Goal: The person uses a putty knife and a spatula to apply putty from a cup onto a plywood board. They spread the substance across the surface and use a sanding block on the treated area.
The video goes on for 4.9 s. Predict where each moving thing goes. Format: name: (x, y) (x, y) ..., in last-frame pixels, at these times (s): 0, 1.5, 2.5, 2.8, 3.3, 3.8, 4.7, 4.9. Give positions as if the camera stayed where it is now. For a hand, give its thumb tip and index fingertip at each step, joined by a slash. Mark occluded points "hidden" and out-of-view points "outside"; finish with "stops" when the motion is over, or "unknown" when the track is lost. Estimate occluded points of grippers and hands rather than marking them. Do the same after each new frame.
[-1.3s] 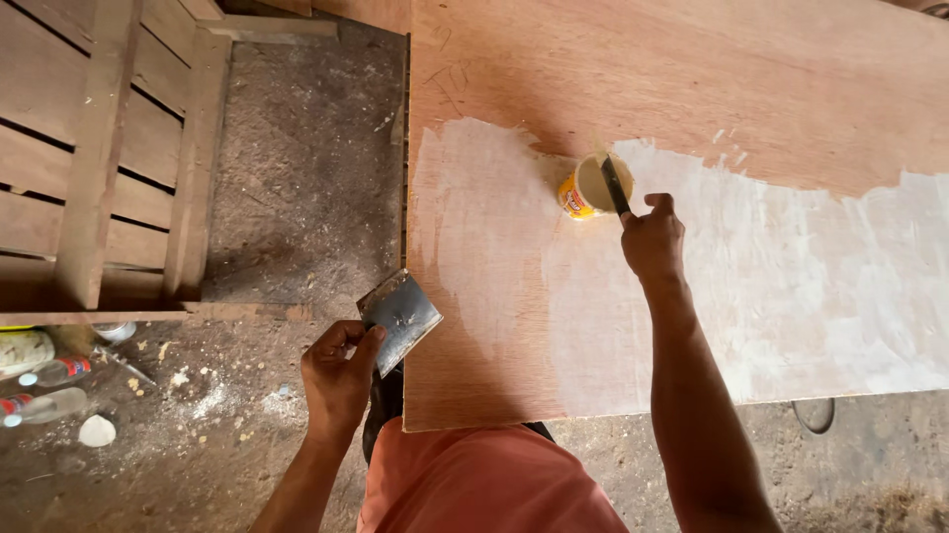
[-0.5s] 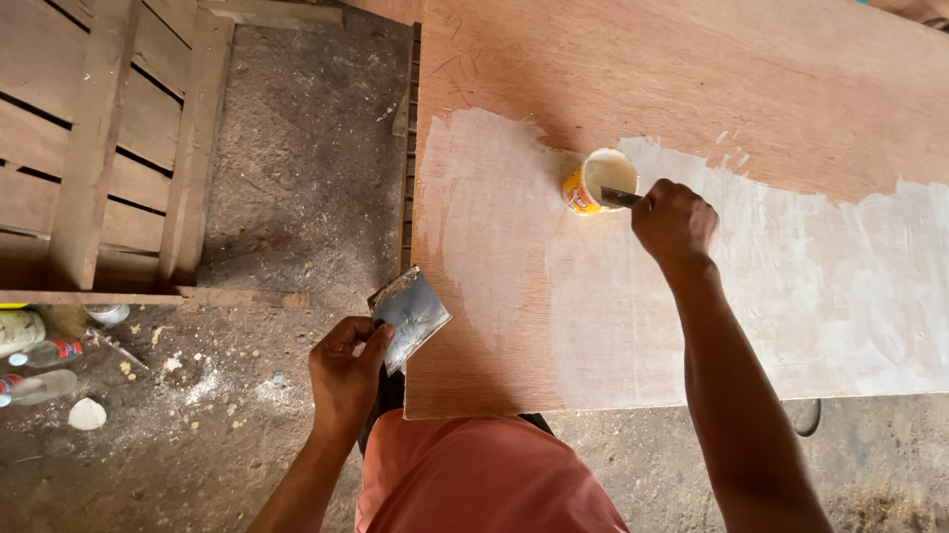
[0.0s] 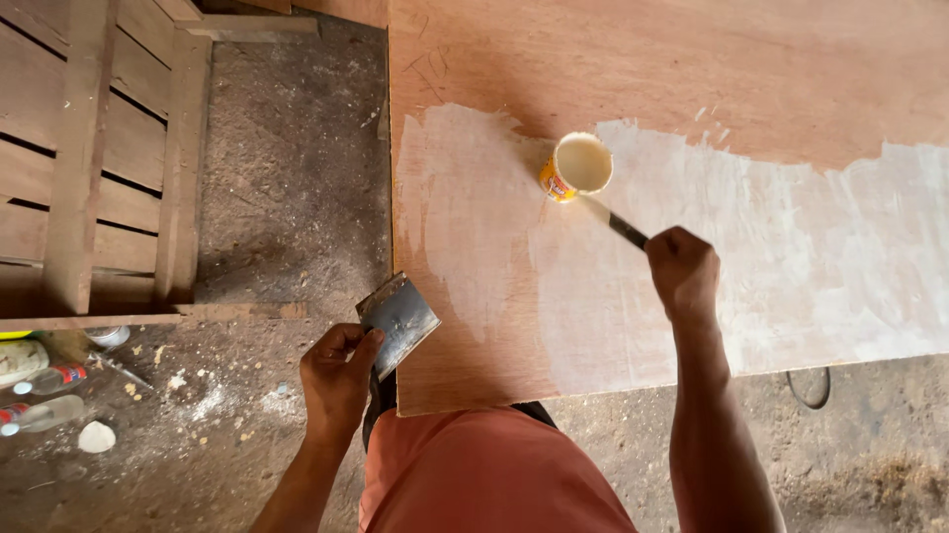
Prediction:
black-handled knife: (620, 225) (570, 312) (615, 150) (606, 177) (624, 216) (505, 349) (575, 127) (599, 147)
flat metal putty scraper: (397, 321) (381, 333) (404, 327) (399, 327) (389, 331) (386, 343) (436, 380) (454, 361)
left hand: (375, 334)/(375, 337) (357, 348)/(357, 356) (381, 342)/(382, 347) (375, 342)/(376, 351) (365, 342)/(365, 350) (362, 357)/(364, 365) (404, 409)/(398, 398) (422, 386)/(421, 378)
right hand: (657, 240)/(652, 250) (604, 352)/(583, 329) (650, 155)/(638, 152) (628, 171)/(627, 174) (657, 226)/(652, 228) (533, 368)/(521, 356) (602, 148)/(590, 133) (567, 225)/(574, 201)

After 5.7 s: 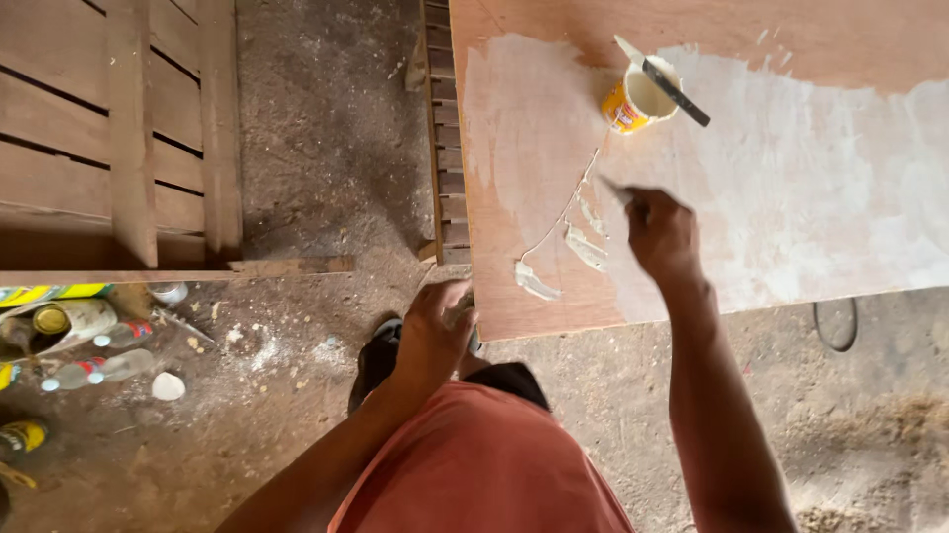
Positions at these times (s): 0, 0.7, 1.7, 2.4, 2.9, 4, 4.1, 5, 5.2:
flat metal putty scraper: (618, 192) (602, 228) (514, 315) (552, 240) (530, 237) (526, 309) (540, 303) (511, 307) (550, 308)
left hand: (472, 306)/(463, 275) (474, 326)/(474, 321) (476, 323)/(475, 307) (477, 341)/(484, 347) (492, 344)/(481, 332) (429, 347)/(472, 321) (430, 347)/(471, 321) stops
right hand: (630, 201)/(627, 189) (615, 244)/(607, 241) (535, 311)/(507, 298) (578, 251)/(544, 249) (566, 237)/(526, 249) (547, 314)/(518, 323) (560, 311)/(535, 319) (536, 324)/(513, 328) (579, 323)/(552, 330)

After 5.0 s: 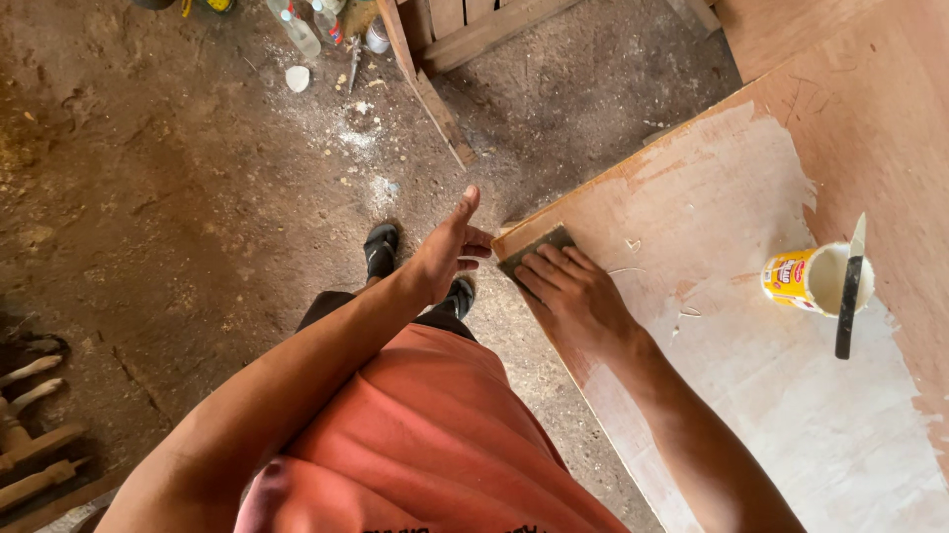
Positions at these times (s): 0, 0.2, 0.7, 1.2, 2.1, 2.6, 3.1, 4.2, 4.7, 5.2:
flat metal putty scraper: (538, 258) (557, 298) (659, 345) (567, 294) (570, 384) (733, 268) (618, 336) (630, 186) (705, 139) (709, 134)
left hand: (463, 191)/(494, 239) (463, 189)/(493, 237) (469, 187)/(491, 231) (472, 190)/(486, 230) (503, 188)/(493, 219) (497, 185)/(491, 209) (494, 186)/(486, 212) (485, 222)/(477, 254) (489, 223)/(484, 254) (491, 231)/(488, 263)
right hand: (534, 292)/(519, 271) (557, 336)/(537, 310) (667, 368)/(647, 346) (572, 312)/(546, 279) (555, 388)/(551, 368) (739, 295)/(735, 270) (626, 360)/(618, 328) (643, 217)/(621, 181) (702, 163)/(694, 136) (713, 151)/(713, 132)

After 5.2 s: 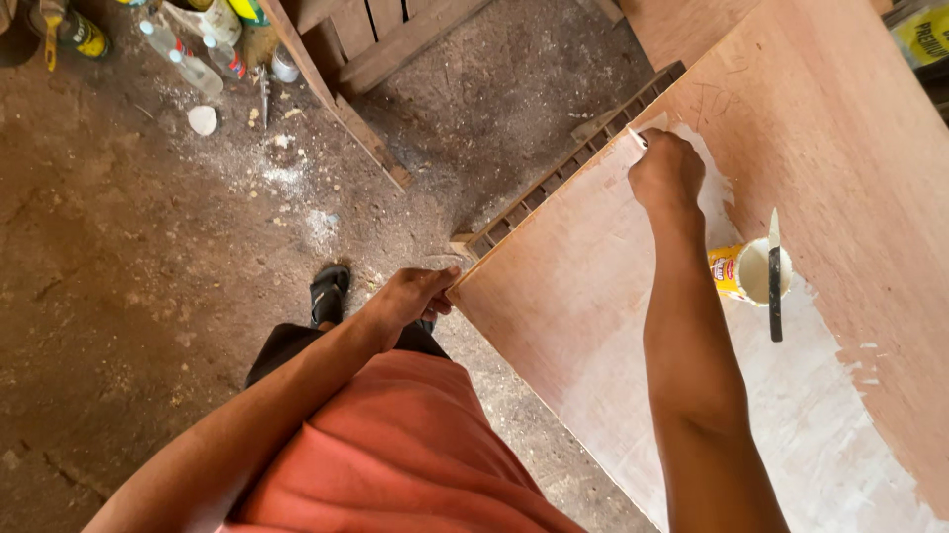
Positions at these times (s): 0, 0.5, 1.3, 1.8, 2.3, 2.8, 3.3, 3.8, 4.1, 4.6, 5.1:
flat metal putty scraper: (641, 142) (657, 166) (520, 275) (508, 274) (539, 239) (518, 323) (579, 296) (645, 266) (653, 281) (626, 261) (627, 214)
left hand: (455, 269)/(457, 297) (444, 274)/(452, 303) (442, 252)/(460, 294) (437, 252)/(456, 298) (434, 247)/(455, 293) (418, 223)/(441, 253) (415, 230)/(431, 250) (443, 222)/(451, 244) (468, 209)/(469, 230) (457, 210)/(455, 229) (463, 217)/(464, 244)
right hand: (647, 157)/(644, 140) (650, 188)/(643, 169) (539, 305)/(507, 284) (528, 303)/(500, 287) (550, 245)/(533, 225) (536, 335)/(501, 319) (550, 188)/(542, 188) (661, 281)/(652, 258) (636, 294)/(640, 269) (630, 278)/(626, 259) (627, 225)/(620, 207)

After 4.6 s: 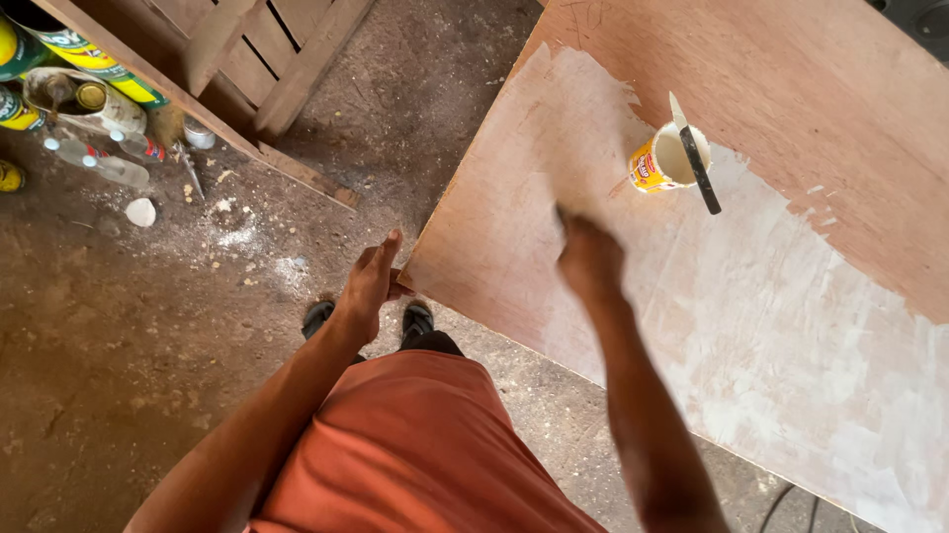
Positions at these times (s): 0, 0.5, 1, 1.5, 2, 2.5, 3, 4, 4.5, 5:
black-handled knife: (694, 152) (694, 152) (694, 152) (694, 152) (694, 152) (694, 152) (692, 172) (712, 170) (681, 124) (678, 124)
flat metal putty scraper: (565, 219) (547, 178) (572, 315) (554, 365) (575, 311) (567, 335) (555, 305) (532, 260) (608, 260) (589, 304)
yellow putty cup: (669, 160) (669, 160) (669, 160) (669, 160) (669, 160) (669, 160) (672, 181) (687, 176) (663, 132) (660, 131)
left hand: (392, 233)/(401, 250) (400, 237)/(414, 261) (347, 210)/(356, 215) (421, 188)/(408, 201) (464, 205)/(443, 191) (576, 238)/(637, 208) (649, 210)/(712, 181) (660, 177)/(731, 177) (631, 138)/(706, 138) (633, 142)/(700, 136)
right hand: (574, 233)/(565, 217) (551, 187)/(540, 173) (581, 318)/(574, 306) (556, 380)/(559, 373) (579, 324)/(576, 322) (588, 353)/(566, 345) (566, 322)/(561, 316) (538, 271)/(539, 281) (604, 249)/(623, 257) (576, 301)/(573, 302)

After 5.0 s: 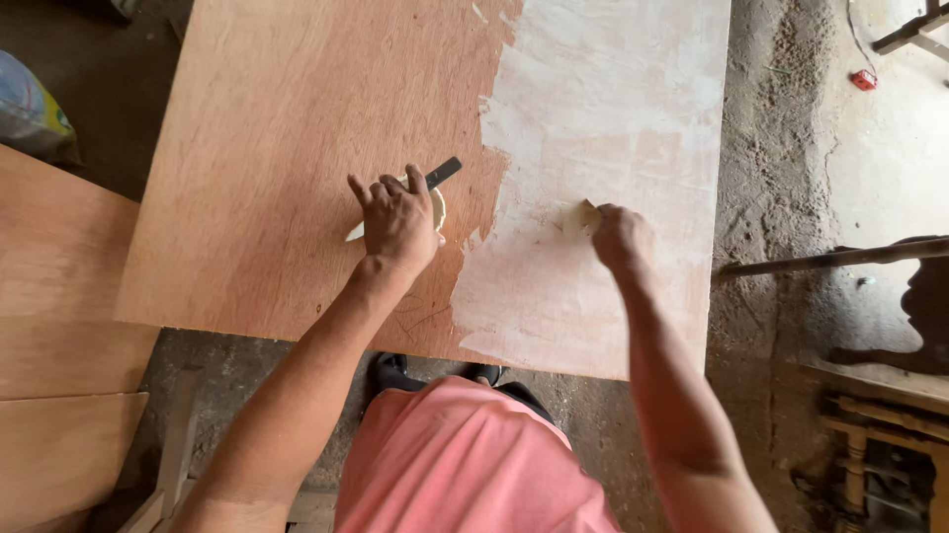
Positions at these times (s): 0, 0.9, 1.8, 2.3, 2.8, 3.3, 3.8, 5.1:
black-handled knife: (408, 195) (413, 197) (413, 186) (417, 174) (417, 174) (420, 188) (457, 222) (463, 333)
flat metal putty scraper: (593, 212) (538, 227) (578, 303) (509, 352) (330, 307) (210, 304) (253, 283) (270, 279)
left hand: (439, 235)/(407, 160) (430, 205)/(417, 157) (428, 196)/(413, 133) (495, 358)/(496, 333) (312, 313)/(303, 319) (182, 301)/(182, 312) (227, 280)/(227, 283) (243, 271)/(244, 275)
right hand: (601, 229)/(592, 226) (540, 239)/(528, 218) (593, 308)/(590, 297) (528, 360)/(522, 350) (449, 216)/(443, 199) (436, 177)/(430, 182) (480, 224)/(483, 226) (485, 352)/(481, 347)

